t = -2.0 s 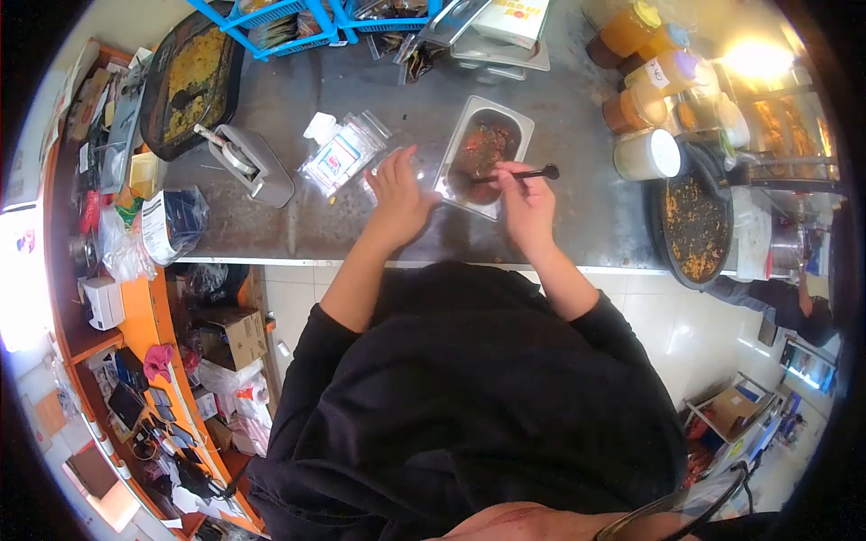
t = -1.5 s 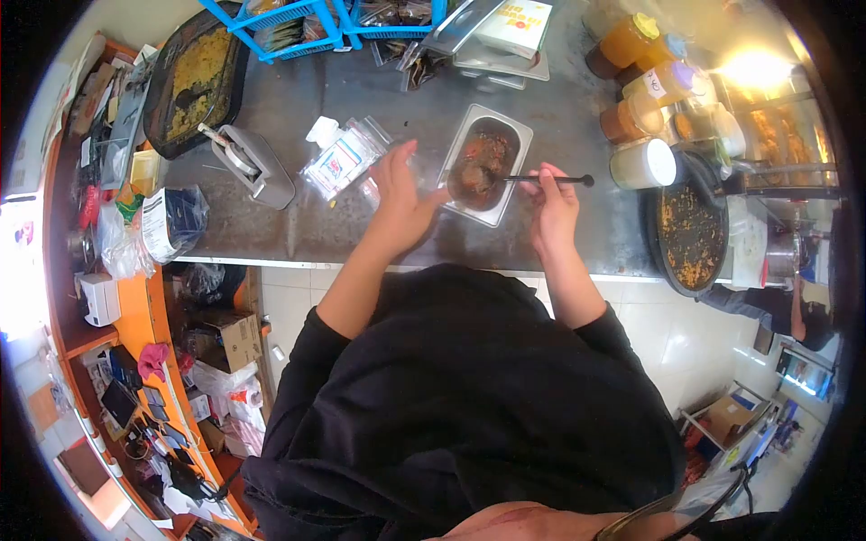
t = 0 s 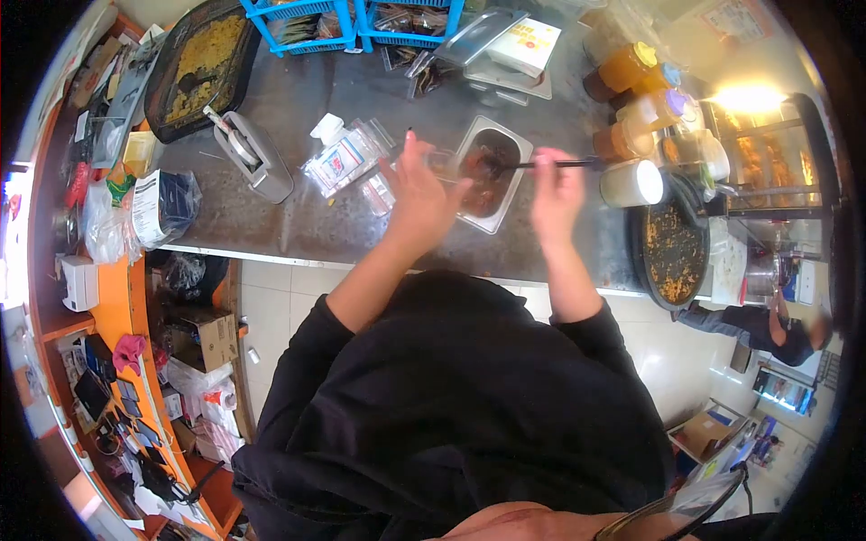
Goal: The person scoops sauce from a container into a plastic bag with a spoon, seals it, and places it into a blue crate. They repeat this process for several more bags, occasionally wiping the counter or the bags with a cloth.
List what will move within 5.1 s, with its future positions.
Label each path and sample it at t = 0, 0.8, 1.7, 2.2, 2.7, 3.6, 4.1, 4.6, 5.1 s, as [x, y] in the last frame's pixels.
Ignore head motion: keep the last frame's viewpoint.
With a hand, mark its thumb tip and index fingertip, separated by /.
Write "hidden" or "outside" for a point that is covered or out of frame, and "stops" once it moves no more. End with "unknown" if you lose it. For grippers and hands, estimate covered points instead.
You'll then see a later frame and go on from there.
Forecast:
long black spoon: [539, 165] [557, 172] [549, 170] hidden hidden [452, 200] stops
small clear zip bag: [448, 168] [445, 164] [466, 168] [456, 178] [345, 182] [300, 227] [282, 198] stops
small clear zip bag: hidden hidden hidden hidden hidden hidden [387, 185] [304, 219] [302, 246]
left hand: [462, 182]/[406, 137] [463, 182]/[415, 131] [483, 190]/[431, 133] [435, 173]/[435, 152] [328, 192]/[316, 155] [271, 216]/[278, 213] [259, 203]/[246, 196] [299, 219]/[302, 213] [303, 232]/[302, 241]
right hand: [542, 158]/[540, 154] [577, 168]/[576, 161] [560, 179]/[564, 167] [473, 183]/[475, 177] [356, 175]/[356, 157] [286, 214]/[290, 208] [389, 193]/[392, 186] [312, 214]/[311, 204] [303, 242]/[308, 228]

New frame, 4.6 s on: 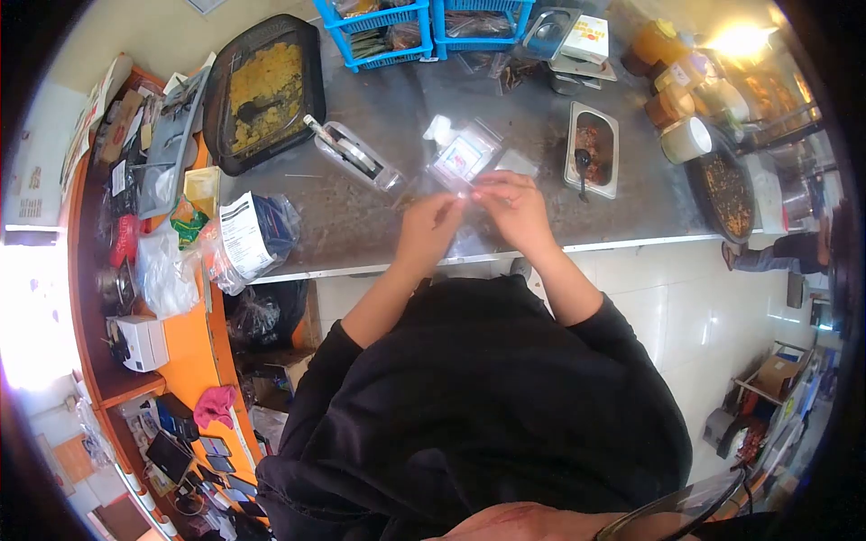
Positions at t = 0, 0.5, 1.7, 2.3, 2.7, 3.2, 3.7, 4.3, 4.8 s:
long black spoon: [582, 173] [582, 173] [605, 147] [618, 139] [593, 147] [611, 166] [619, 170] [666, 134] [662, 152]
small clear zip bag: [467, 206] [475, 230] [558, 161] [545, 160] [547, 162] [550, 164] [556, 164] [613, 142] [619, 143]
left hand: [460, 206]/[459, 202] [472, 216]/[470, 226] [559, 168]/[543, 144] [561, 174]/[532, 133] [563, 181]/[541, 140] [569, 185]/[549, 143] [575, 189]/[547, 139] [618, 165]/[593, 104] [627, 160]/[601, 102]
right hand: [478, 198]/[474, 189] [481, 223]/[479, 211] [596, 197]/[590, 181] [631, 136]/[627, 138] [610, 155]/[604, 145] [627, 163]/[619, 163] [641, 155]/[631, 155] [700, 121]/[690, 117] [673, 142]/[675, 142]

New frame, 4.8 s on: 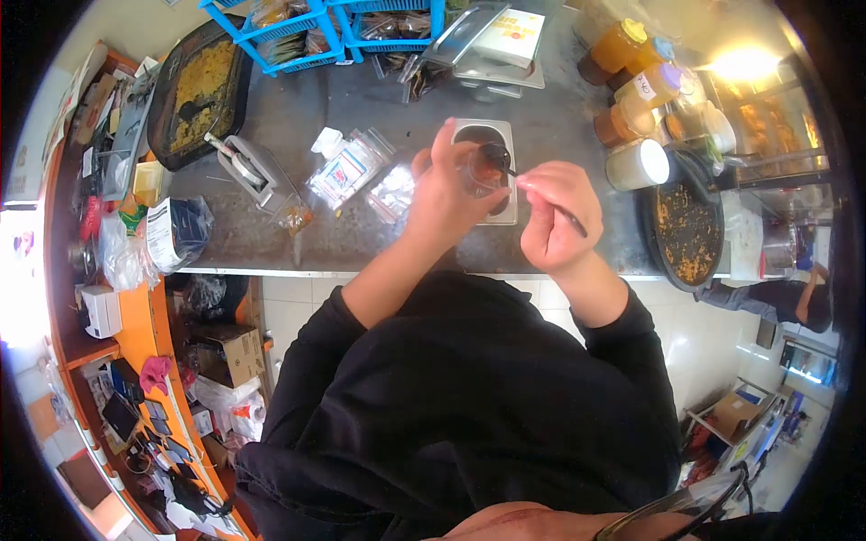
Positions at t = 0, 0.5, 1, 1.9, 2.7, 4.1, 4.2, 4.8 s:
long black spoon: [533, 189] [553, 183] [512, 186] [476, 205] stops
small clear zip bag: [294, 215] [294, 215] [294, 215] [294, 215] [294, 215] [316, 49] [320, 50] [331, 36]
small clear zip bag: [480, 173] [475, 176] [464, 171] [315, 220] [294, 247] [318, 46] [322, 48] [335, 32]
left hand: [500, 192]/[450, 122] [496, 192]/[438, 124] [485, 186]/[418, 120] [294, 214]/[301, 204] [279, 240]/[263, 223] [253, 231]/[250, 220] [252, 231]/[250, 221] [242, 230]/[239, 219]
right hand: [530, 182]/[526, 183] [592, 189]/[584, 177] [522, 195]/[520, 185] [321, 199]/[323, 189] [310, 231]/[312, 229] [317, 40]/[328, 35] [320, 41]/[331, 41] [324, 34]/[342, 26]

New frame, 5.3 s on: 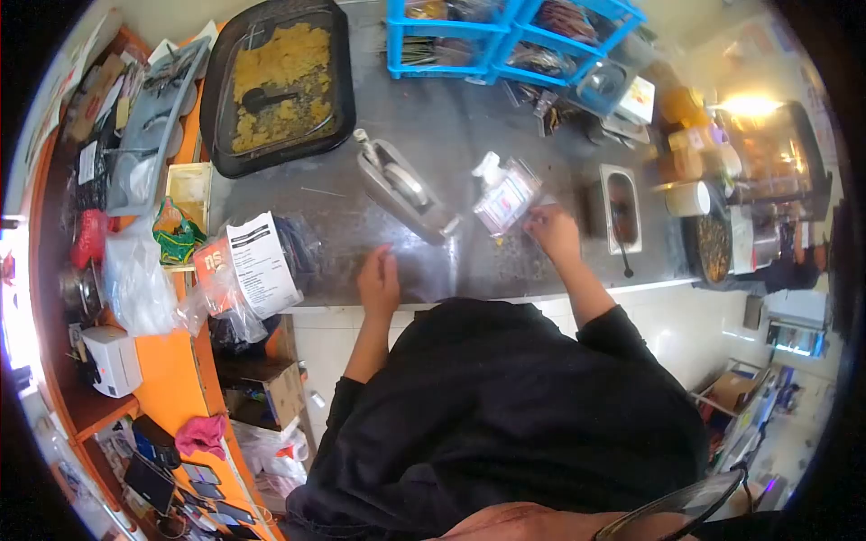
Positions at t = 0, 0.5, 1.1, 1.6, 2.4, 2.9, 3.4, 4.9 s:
long black spoon: [622, 243] [622, 243] [622, 243] [622, 243] [628, 218] [630, 215] [626, 213] [679, 195]
small clear zip bag: [539, 216] [523, 265] [609, 273] [629, 273] [631, 283] [614, 293] [591, 257] [649, 222]
left hand: [387, 255]/[387, 244] [522, 281]/[517, 270] [601, 262]/[598, 272] [611, 275]/[610, 283] [637, 275]/[622, 250] [610, 272]/[610, 265] [605, 265]/[580, 237] [647, 238]/[641, 195]
right hand: [534, 214]/[535, 209] [541, 260]/[539, 257] [620, 278]/[615, 269] [646, 272]/[647, 268] [643, 253]/[639, 251] [651, 222]/[647, 221] [645, 215]/[642, 214] [710, 197]/[705, 190]

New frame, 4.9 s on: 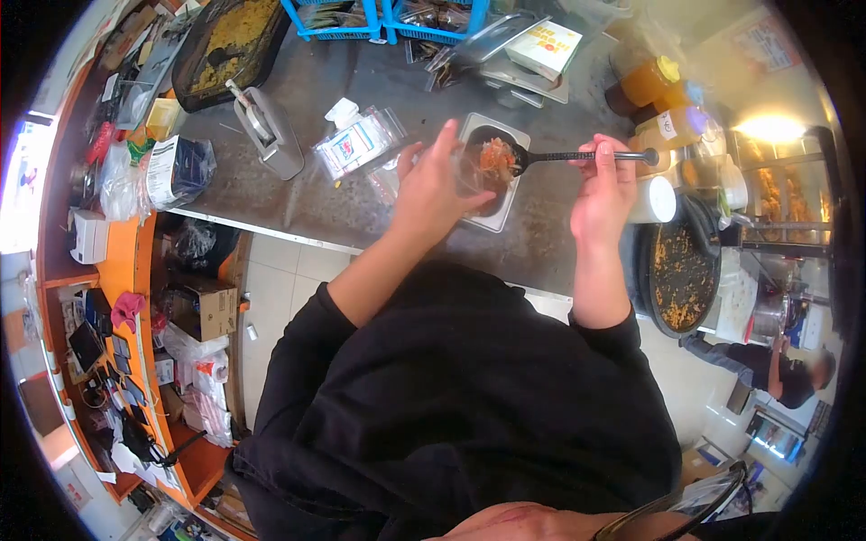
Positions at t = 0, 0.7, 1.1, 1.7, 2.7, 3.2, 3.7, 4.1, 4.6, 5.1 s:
long black spoon: [575, 157] [544, 187] [552, 170] [458, 203] [458, 203] [458, 203] [458, 203] [458, 203] [458, 203] [547, 210]
steel sauce pan: [489, 172] [489, 172] [489, 172] [489, 172] [489, 172] [489, 172] [489, 172] [489, 172] [489, 172] [558, 182]
small clear zip bag: [476, 170] [472, 174] [458, 168] [418, 184] [240, 120] [341, 24] [347, 19] stops
left hand: [488, 198]/[442, 123] [492, 186]/[436, 114] [483, 180]/[420, 110] [403, 166]/[406, 158] [210, 116]/[215, 96] [179, 147]/[188, 132] [171, 149]/[180, 135] [184, 153]/[194, 153] [283, 183]/[293, 174] [387, 182]/[395, 170]
right hand: [605, 146]/[599, 137] [560, 189]/[562, 186] [557, 179]/[559, 166] [438, 169]/[438, 160] [260, 102]/[263, 100] [349, 16]/[353, 18] [352, 6]/[362, 8] [299, 116]/[297, 111] [523, 223]/[518, 228] [579, 228]/[572, 226]

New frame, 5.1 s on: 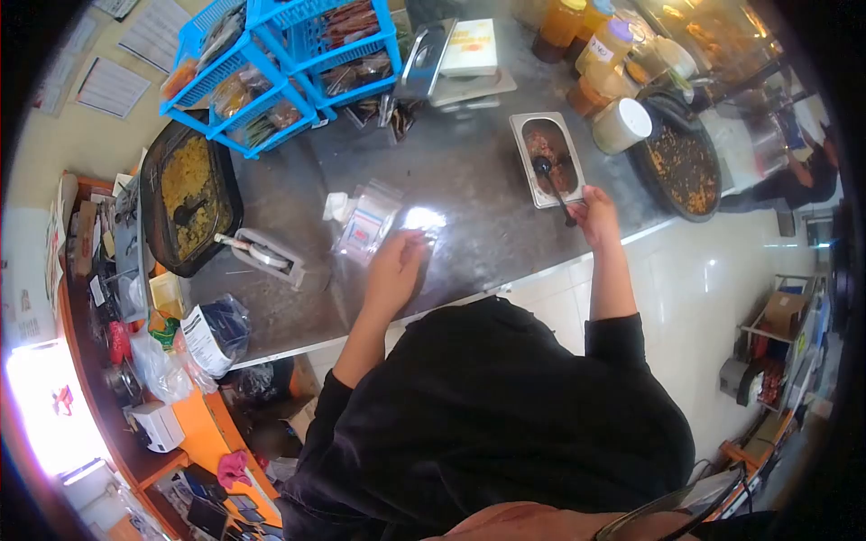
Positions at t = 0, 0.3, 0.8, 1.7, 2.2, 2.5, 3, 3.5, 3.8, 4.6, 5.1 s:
long black spoon: [555, 189] [547, 111] [552, 104] [552, 104] [552, 104] [552, 104] [552, 104] [552, 104] [552, 104] [552, 104] hidden
steel sauce pan: [548, 160] [539, 88] [542, 91] [542, 91] [542, 91] [542, 91] [542, 91] [542, 91] [542, 91] [542, 91] hidden
steel pan lid: [425, 62] [425, 62] [429, 59] [533, 69] [536, 90] [536, 90] [536, 90] [536, 90] [536, 90] [536, 90] hidden
white printed carton: [468, 47] [468, 47] [468, 47] [468, 47] [482, 37] [531, 57] [540, 45] stops
left hand: [420, 249]/[419, 234] [439, 247]/[435, 235] [442, 264]/[436, 251] [449, 255]/[443, 243] [434, 266]/[428, 253] [422, 270]/[416, 258] [411, 281]/[406, 269] [349, 365]/[346, 361] [396, 430]/[394, 427] [393, 399]/[390, 396] [391, 399]/[386, 393]
right hand: [586, 186]/[579, 187] [577, 106]/[575, 106] [431, 67]/[445, 76] [531, 55]/[542, 38] [504, 60]/[482, 9] [551, 83]/[530, 32] [504, 34]/[493, 11] [400, 35]/[398, 32] [417, 36]/[417, 34] [412, 17]/[399, 6] [386, 0]/outside

